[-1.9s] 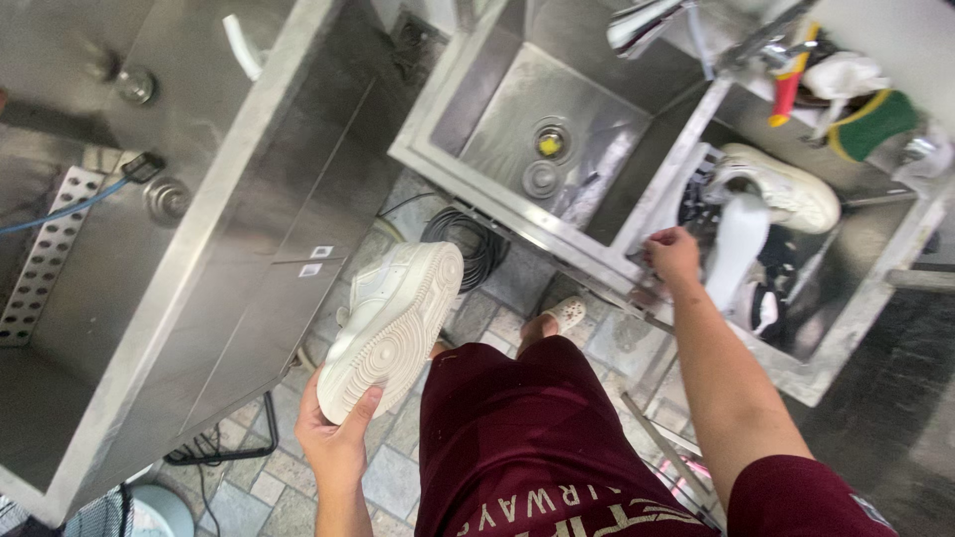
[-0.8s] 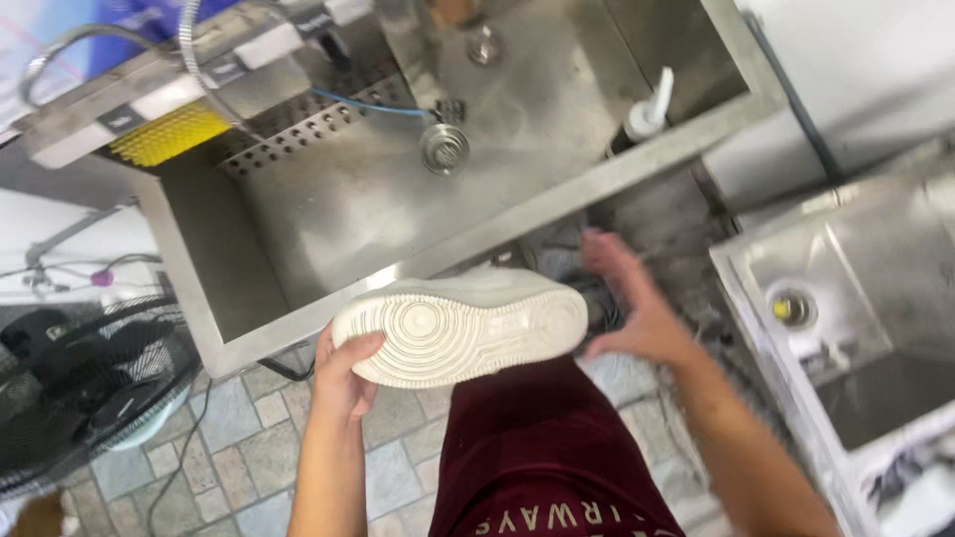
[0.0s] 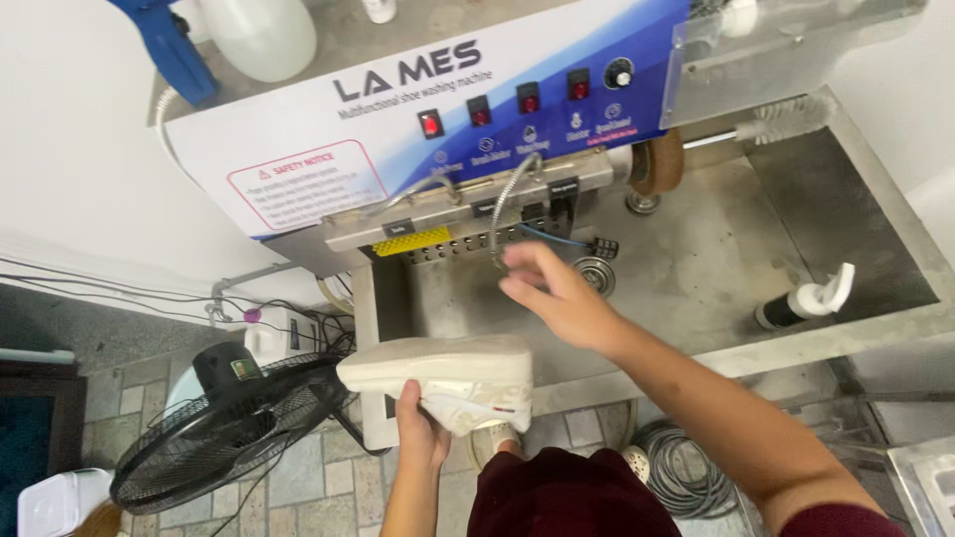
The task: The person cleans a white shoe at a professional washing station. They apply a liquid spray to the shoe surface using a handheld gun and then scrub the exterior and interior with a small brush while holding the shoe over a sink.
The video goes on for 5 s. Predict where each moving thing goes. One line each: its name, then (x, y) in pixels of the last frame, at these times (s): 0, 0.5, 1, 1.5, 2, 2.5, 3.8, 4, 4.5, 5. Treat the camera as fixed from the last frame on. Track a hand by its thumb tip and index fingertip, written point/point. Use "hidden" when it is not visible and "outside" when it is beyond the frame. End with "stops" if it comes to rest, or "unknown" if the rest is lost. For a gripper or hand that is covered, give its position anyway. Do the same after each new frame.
white Nike sneaker: (443, 382) (381, 425) (252, 409) (463, 314) (606, 315) (622, 282) (620, 275) stops
blue corded spray gun with white bottle: (209, 37) (229, 33) (251, 46) (712, 302) (765, 474) (723, 439) (701, 417) (699, 418) (698, 421) (686, 423)
left hand: (412, 379)/(427, 358) (326, 435)/(362, 403) (228, 436)/(246, 385) (483, 331)/(447, 269) (620, 323)/(578, 271) (628, 297)/(604, 243) (621, 281)/(611, 240) stops
right hand: (509, 290)/(509, 257) (119, 27)/(189, 1) (272, 133)/(270, 107) (693, 376)/(696, 353) outside/(746, 514) (695, 494)/(702, 475) (674, 472)/(681, 456) (672, 473)/(678, 460) (670, 473)/(674, 463) (663, 476)/(667, 458)

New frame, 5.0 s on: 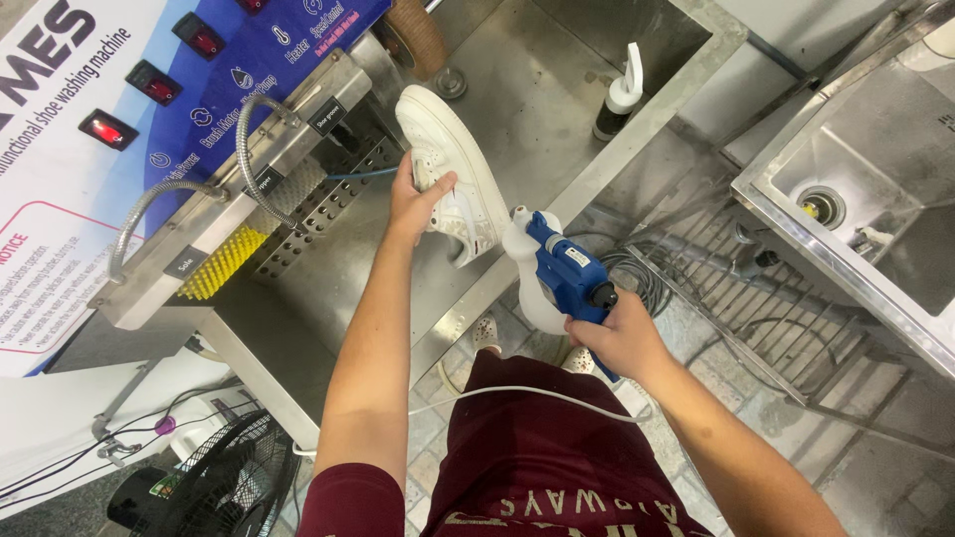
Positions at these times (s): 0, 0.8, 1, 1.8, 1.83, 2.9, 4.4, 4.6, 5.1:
white Nike sneaker: (451, 173) (448, 167) (446, 165) (452, 174) (453, 175) (453, 173) (447, 164) (442, 160) (429, 138)
blue corded spray gun with white bottle: (560, 272) (556, 279) (555, 282) (555, 239) (555, 239) (545, 236) (545, 252) (546, 255) (549, 267)
left hand: (454, 176)/(426, 144) (447, 169)/(422, 139) (445, 166)/(420, 137) (456, 187)/(425, 144) (456, 187)/(424, 144) (458, 185)/(429, 142) (452, 178)/(418, 138) (447, 172)/(411, 135) (427, 143)/(396, 115)
right hand: (572, 325)/(569, 308) (571, 329)/(570, 315) (571, 332)/(570, 320) (565, 301)/(559, 281) (564, 300)/(558, 282) (555, 293)/(550, 280) (554, 300)/(552, 290) (557, 305)/(554, 296) (560, 317)/(561, 313)

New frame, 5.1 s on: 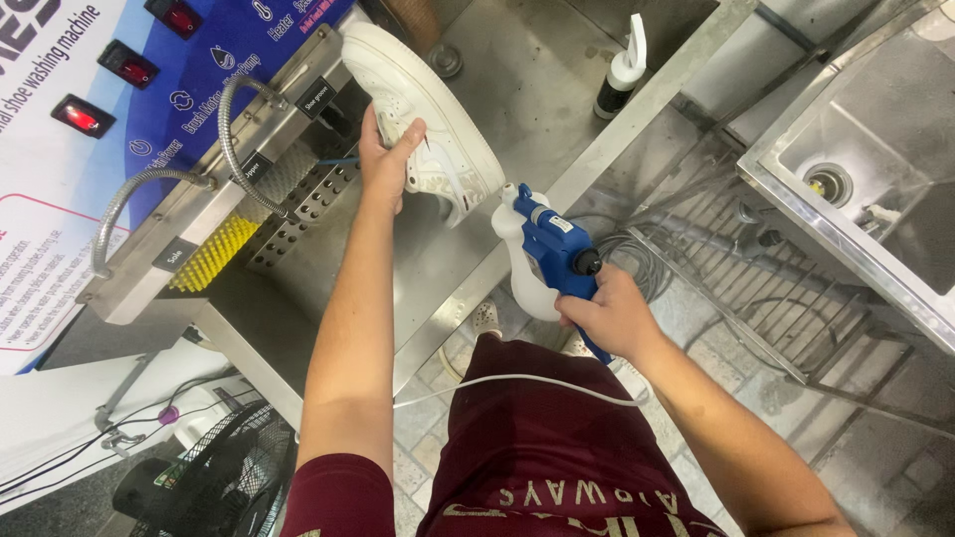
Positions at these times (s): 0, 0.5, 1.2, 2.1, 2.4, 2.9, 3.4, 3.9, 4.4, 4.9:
white Nike sneaker: (424, 119) (419, 116) (433, 132) (480, 249) (482, 247) (471, 254) (451, 181) (468, 149) stops
blue corded spray gun with white bottle: (551, 252) (553, 254) (584, 256) (581, 224) (584, 224) (586, 225) (575, 227) (560, 224) (552, 233) (552, 233)
left hand: (422, 125)/(389, 95) (411, 118)/(386, 91) (418, 122)/(404, 110) (477, 225)/(436, 207) (507, 262)/(472, 248) (510, 273)/(481, 267) (439, 172)/(429, 167) (461, 139)/(446, 137) (456, 136)/(442, 134) (449, 128)/(437, 126)
right hand: (563, 303)/(564, 299) (566, 304)/(566, 296) (589, 309)/(583, 286) (574, 269)/(569, 236) (577, 264)/(571, 235) (574, 265)/(571, 247) (576, 284)/(575, 257) (565, 282)/(558, 267) (559, 287)/(552, 271) (557, 288)/(552, 274)

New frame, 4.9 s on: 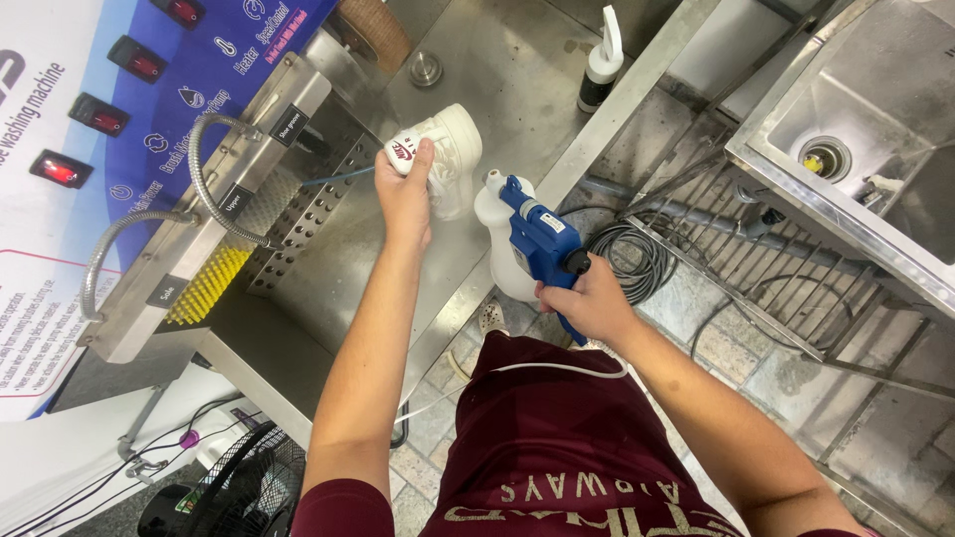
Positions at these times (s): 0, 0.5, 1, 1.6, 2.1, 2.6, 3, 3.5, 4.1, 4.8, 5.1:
white Nike sneaker: (440, 157) (442, 157) (442, 158) (433, 152) (429, 152) (430, 151) (425, 146) (416, 136) (412, 129) (399, 117) (393, 117)
left hand: (423, 142)/(413, 141) (431, 147)/(413, 140) (434, 148)/(414, 140) (418, 134)/(400, 125) (408, 129)/(397, 123) (402, 124)/(394, 120) (395, 117)/(390, 113) (384, 107)/(379, 100) (379, 103)/(373, 94) (350, 86)/(352, 78) (337, 83)/(347, 75)

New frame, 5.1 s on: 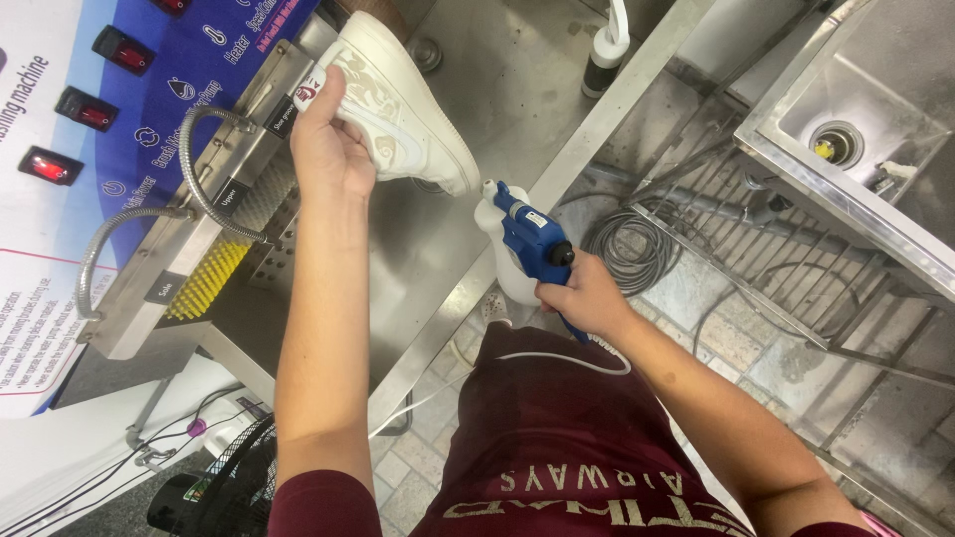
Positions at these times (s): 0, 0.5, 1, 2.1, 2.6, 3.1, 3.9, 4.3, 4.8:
white Nike sneaker: (389, 107) (378, 108) (372, 106) (267, 330) (286, 515) (313, 482) (249, 478) (249, 478) (243, 483)
blue corded spray gun with white bottle: (525, 240) (526, 242) (526, 243) (543, 181) (277, 70) outside outside outside outside
left hand: (330, 73)/(341, 64) (303, 72)/(319, 62) (288, 70)/(304, 63) (203, 377)/(189, 311) outside/(256, 521) (293, 512)/(295, 502) (252, 514)/(247, 439) (258, 510)/(252, 440) (257, 512)/(248, 458)
right hand: (540, 290)/(539, 275) (540, 290)/(541, 278) (539, 291)/(537, 276) (535, 258)/(532, 225) unknown

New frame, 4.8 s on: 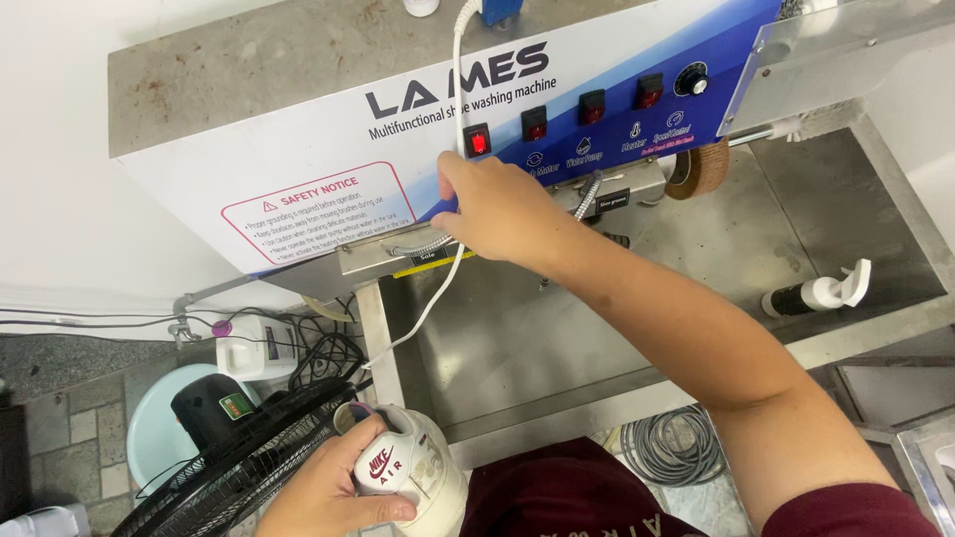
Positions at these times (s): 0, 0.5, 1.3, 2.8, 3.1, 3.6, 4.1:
white Nike sneaker: (403, 470) (401, 475) (592, 441) outside outside outside outside
left hand: (412, 511)/(409, 447) (410, 513)/(408, 446) (597, 518)/(586, 444) outside outside outside outside
right hand: (437, 221)/(455, 194) (356, 209)/(368, 181) (647, 332)/(644, 297) outside outside outside outside

